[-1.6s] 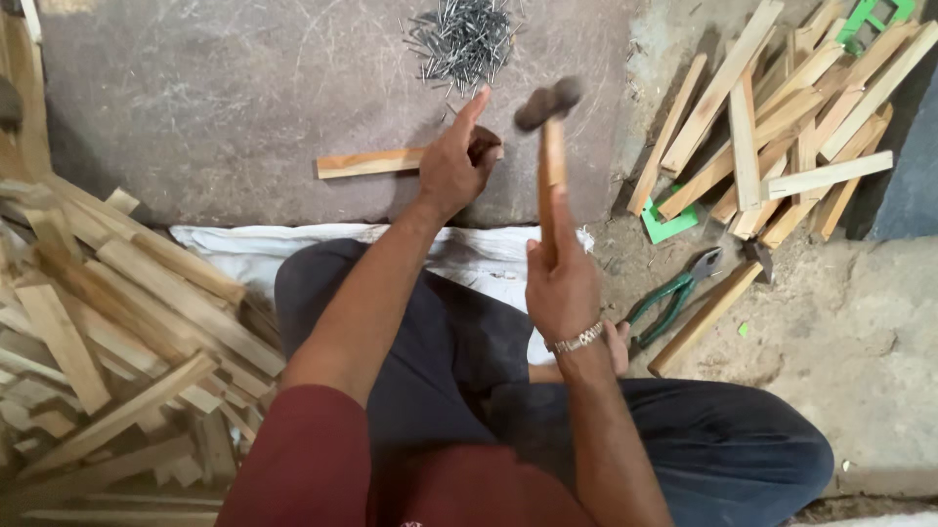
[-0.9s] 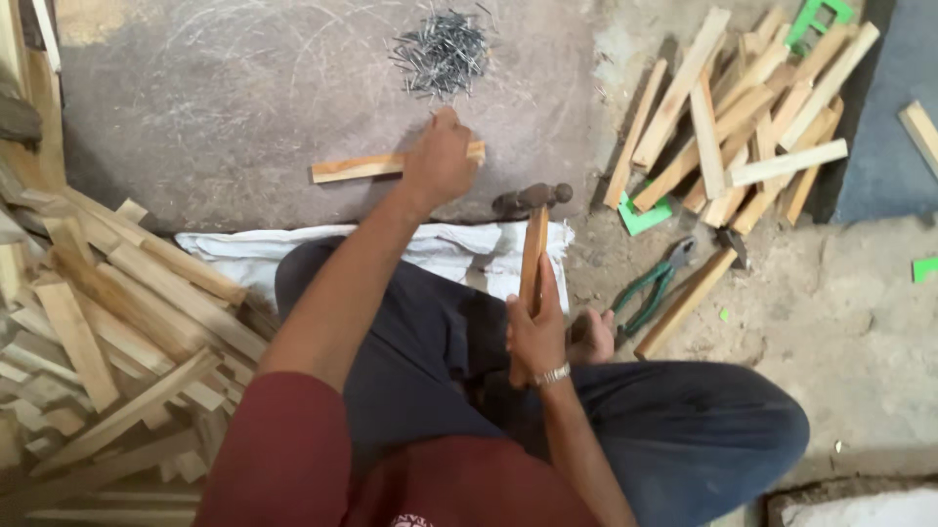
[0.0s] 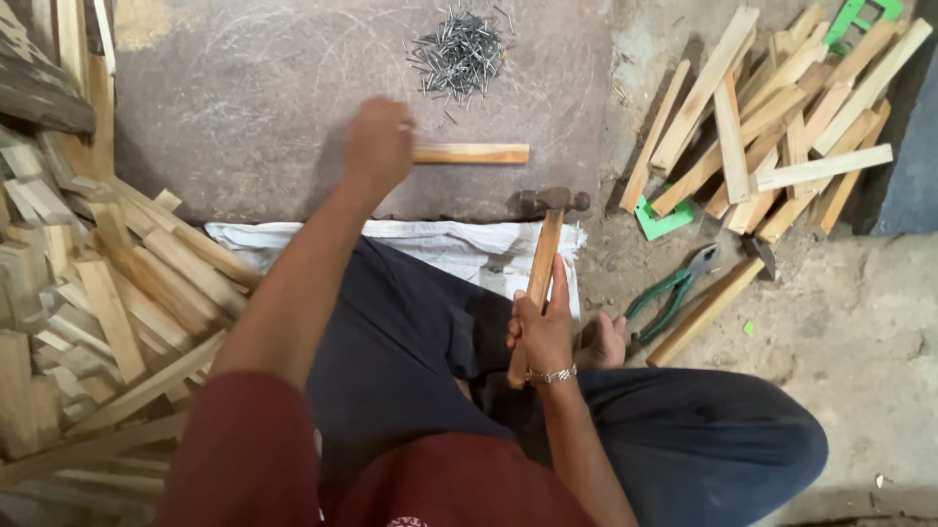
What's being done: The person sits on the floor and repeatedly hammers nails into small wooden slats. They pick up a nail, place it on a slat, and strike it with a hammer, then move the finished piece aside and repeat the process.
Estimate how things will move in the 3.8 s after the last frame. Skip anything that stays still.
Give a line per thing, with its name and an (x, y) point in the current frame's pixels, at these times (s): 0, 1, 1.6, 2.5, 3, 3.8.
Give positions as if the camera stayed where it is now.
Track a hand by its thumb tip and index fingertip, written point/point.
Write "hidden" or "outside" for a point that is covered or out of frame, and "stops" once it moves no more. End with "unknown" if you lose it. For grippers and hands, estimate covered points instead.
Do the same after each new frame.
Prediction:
ball-peen hammer with wooden handle: (544, 261) (538, 203) (548, 236) (550, 179) (572, 195) (545, 267)
pale wooden slat: (444, 154) (444, 154) (418, 148) (420, 155) (425, 157) (436, 140)
small steel nail: hidden (452, 130) (488, 143) (487, 151) (492, 152) hidden
left hand: (405, 130)/(408, 124) (467, 127)/(469, 126) (493, 144)/(500, 138) (502, 157)/(491, 103) (486, 154)/(479, 97) (443, 152)/(450, 137)
right hand: (518, 295)/(560, 255) (518, 256)/(547, 202) (523, 277)/(563, 231) (527, 246)/(558, 201) (536, 246)/(571, 215) (520, 293)/(560, 256)

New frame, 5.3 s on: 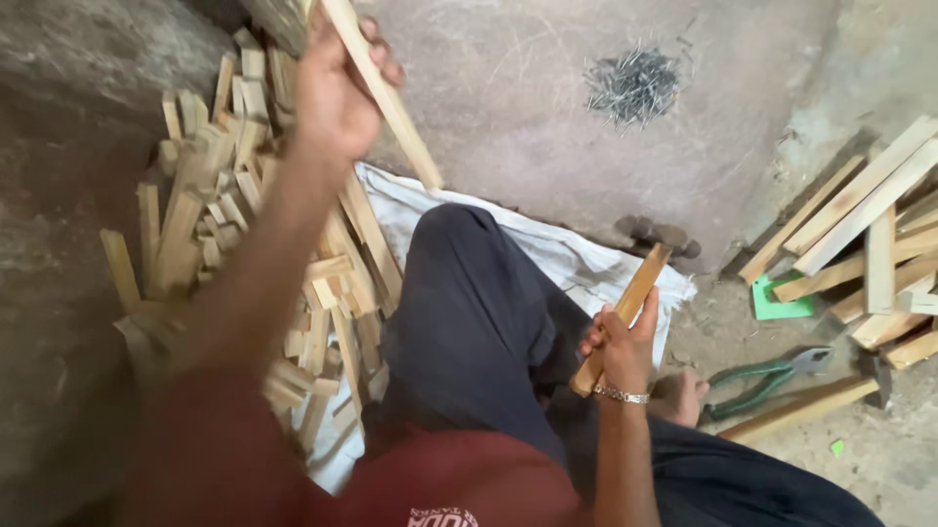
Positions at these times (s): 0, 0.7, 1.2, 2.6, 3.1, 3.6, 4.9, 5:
ball-peen hammer with wooden handle: (638, 290) (663, 286) (665, 283) (651, 312) (653, 308) (655, 288) (662, 312) (658, 318)
pale wooden slat: (377, 81) (566, 164) (571, 168) (545, 184) (544, 185) (541, 187) (537, 187) (546, 192)
left hand: (345, 24)/(358, 26) (611, 187)/(615, 160) (602, 90)/(598, 87) (635, 188)/(637, 181) (628, 182)/(636, 177) (631, 191)/(640, 172) (613, 200)/(616, 185) (629, 203)/(633, 181)
right hand: (605, 313)/(654, 284) (627, 307)/(678, 287) (629, 303)/(684, 286) (619, 339)/(670, 307) (622, 338)/(671, 307) (623, 323)/(674, 285) (631, 338)/(696, 303) (619, 342)/(674, 316)

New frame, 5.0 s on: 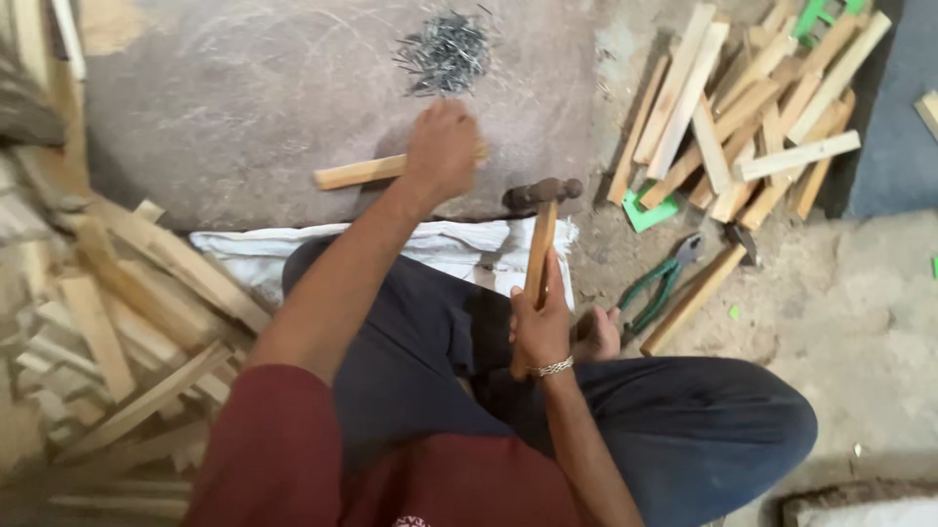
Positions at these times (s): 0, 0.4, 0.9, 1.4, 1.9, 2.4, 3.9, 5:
ball-peen hammer with wooden handle: (539, 255) (543, 253) (543, 247) (538, 212) (543, 239) (535, 234) (523, 187) (532, 270)
pale wooden slat: (400, 165) (446, 135) (432, 159) (432, 159) (432, 159) (398, 180) stops
small steel nail: hidden hidden hidden (425, 60) (459, 163) (472, 154) hidden hidden
left hand: (479, 153)/(474, 131) (407, 97)/(385, 91) (423, 84)/(418, 71) (429, 58)/(434, 54) (468, 178)/(471, 161) (471, 162)/(481, 147) (478, 160)/(455, 113) (427, 181)/(428, 160)
right hand: (513, 290)/(553, 247) (515, 288)/(558, 243) (516, 282)/(557, 239) (512, 253)/(549, 207) (521, 281)/(563, 228) (512, 272)/(553, 215) (509, 251)/(530, 202) (510, 300)/(545, 258)

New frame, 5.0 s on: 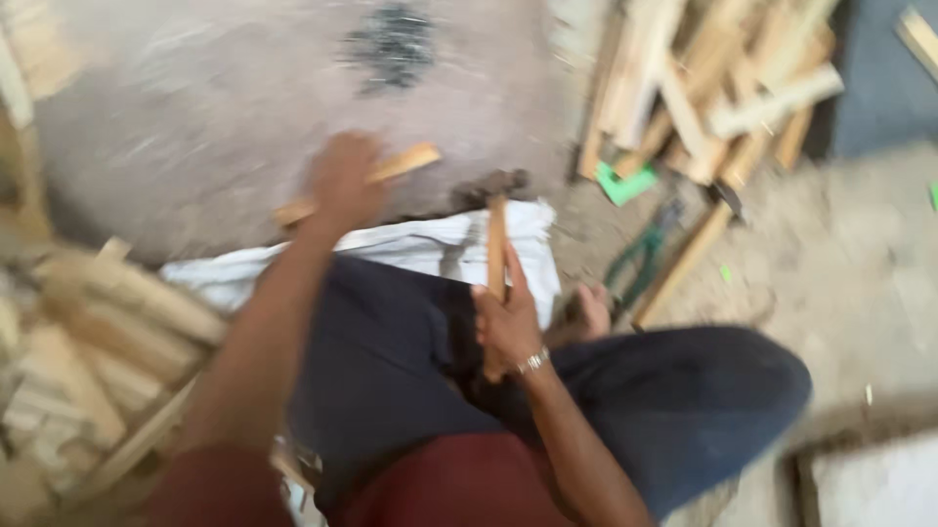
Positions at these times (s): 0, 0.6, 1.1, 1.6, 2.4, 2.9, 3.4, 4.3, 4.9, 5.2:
ball-peen hammer with wooden handle: (497, 256) (498, 272) (476, 232) (474, 229) (478, 219) (478, 187) (468, 178) (490, 216) (490, 214) (488, 187)
pale wooden slat: (359, 184) hidden hidden (672, 71) stops
tan wooden slat: hidden hidden hidden outside (346, 129) (346, 129) (346, 129) (355, 149) (350, 148) (343, 150)
small steel nail: hidden hidden hidden hidden hidden hidden (354, 54) (424, 128) stops
left hand: (383, 180)/(380, 158) (656, 92)/(629, 32) (150, 279)/(181, 266) (6, 178)/(25, 169) (331, 90)/(331, 92) (349, 57)/(348, 60) (346, 53)/(349, 50) (429, 128)/(430, 117) stops
right hand: (478, 289)/(510, 243) (481, 282)/(509, 254) (459, 262)/(485, 224) (456, 260)/(483, 223) (454, 246)/(485, 213) (455, 228)/(491, 178) (447, 230)/(485, 174) (489, 252)/(480, 240) (474, 259)/(485, 233) (469, 251)/(500, 214)

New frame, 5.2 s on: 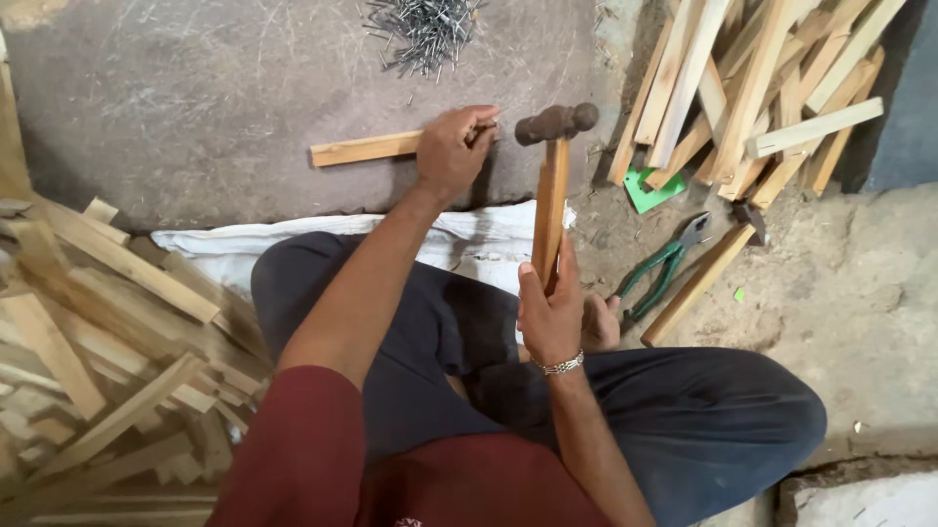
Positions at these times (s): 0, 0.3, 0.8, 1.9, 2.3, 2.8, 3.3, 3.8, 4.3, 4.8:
ball-peen hammer with wooden handle: (551, 202) (553, 183) (567, 160) (559, 237) (561, 234) (564, 225) (550, 220) stops
tan wooden slat: (402, 143) (400, 142) (398, 145) (460, 115) (437, 159) (420, 140) (420, 140) (420, 140) (403, 147) (403, 147)
small steel nail: hidden hidden hidden hidden hidden hidden hidden (462, 129) (483, 128) (484, 132)
left hand: (493, 133)/(493, 112) (492, 134)/(486, 95) (486, 135)/(471, 77) (446, 69)/(420, 32) (399, 161)/(389, 132) (398, 70)/(384, 72) (385, 42)/(373, 41) (475, 130)/(475, 119) (491, 128)/(491, 121) (491, 132)/(493, 124)
right hand: (524, 269)/(558, 230) (532, 257)/(573, 214) (542, 250)/(590, 209) (530, 278)/(552, 252) (531, 277)/(549, 252) (531, 267)/(545, 248) (522, 267)/(557, 233) (519, 272)/(553, 232) (523, 275)/(543, 239) (521, 274)/(547, 237)

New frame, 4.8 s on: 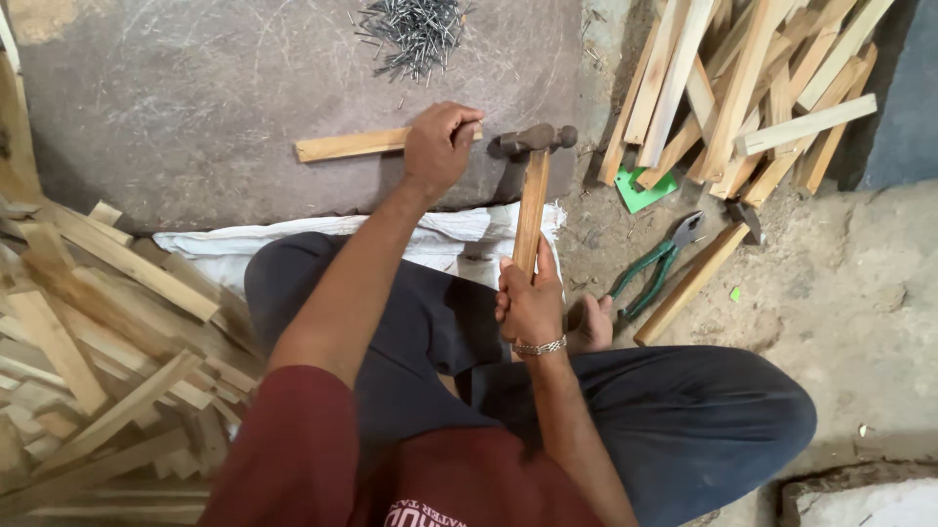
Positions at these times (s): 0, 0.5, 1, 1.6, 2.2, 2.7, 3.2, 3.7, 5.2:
ball-peen hammer with wooden handle: (532, 209) (525, 167) (542, 174) (516, 248) (494, 262) (494, 239) (495, 242) (497, 237) (510, 221)
tan wooden slat: (388, 141) (384, 139) (393, 139) (382, 145) (668, 79) (664, 104) stops
orange-brown wooden slat: hidden hidden hidden hidden hidden (91, 219) (66, 201) (271, 72) (375, 116)
left hand: (474, 126)/(476, 118) (472, 130)/(458, 78) (461, 128)/(447, 74) (432, 146)/(430, 117) (617, 136)/(600, 131) (108, 259)/(120, 250) (88, 229)/(109, 213) (234, 39)/(245, 13) (370, 34)/(370, 31)
right hand: (503, 264)/(530, 229) (507, 243)/(544, 203) (513, 243)/(553, 205) (499, 288)/(516, 262) (491, 267)/(482, 271) (483, 270)/(484, 267) (486, 279)/(487, 276) (485, 275)/(487, 264) (487, 263)/(498, 240)

